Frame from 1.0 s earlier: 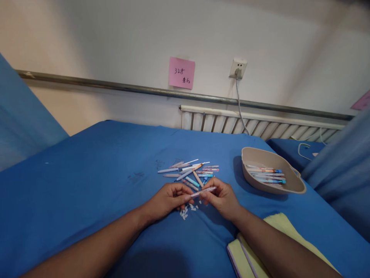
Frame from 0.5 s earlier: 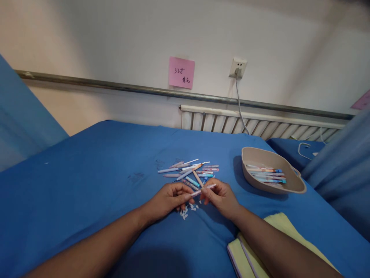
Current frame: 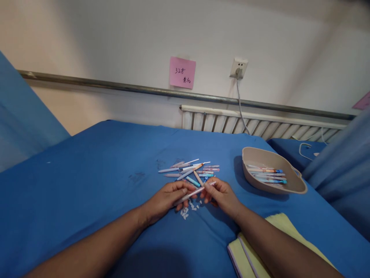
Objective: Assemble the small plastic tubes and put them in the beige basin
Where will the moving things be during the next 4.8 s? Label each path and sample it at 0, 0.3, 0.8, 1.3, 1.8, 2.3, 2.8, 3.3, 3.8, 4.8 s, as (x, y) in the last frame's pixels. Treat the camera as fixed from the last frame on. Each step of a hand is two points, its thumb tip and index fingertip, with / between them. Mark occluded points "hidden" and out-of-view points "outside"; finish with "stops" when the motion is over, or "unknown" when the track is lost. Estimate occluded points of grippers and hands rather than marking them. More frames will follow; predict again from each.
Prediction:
pale pink pen-like plastic tube: (197, 192) (197, 190) (197, 190) (198, 188) (198, 188) (195, 192) (193, 196) (193, 193) (200, 187) (197, 183)
left hand: (191, 190)/(196, 192) (188, 194)/(192, 187) (191, 193)/(192, 188) (193, 193)/(189, 195) (192, 192)/(188, 194) (191, 197)/(188, 196) (192, 196)/(193, 196) (191, 194)/(187, 194) (188, 187)/(186, 185) (190, 191)/(184, 187)
right hand: (205, 184)/(205, 191) (207, 182)/(205, 190) (207, 183)/(205, 188) (208, 182)/(205, 187) (205, 187)/(204, 189) (201, 196)/(201, 198) (199, 200)/(195, 200) (200, 199)/(196, 197) (202, 191)/(203, 184) (214, 179)/(209, 177)

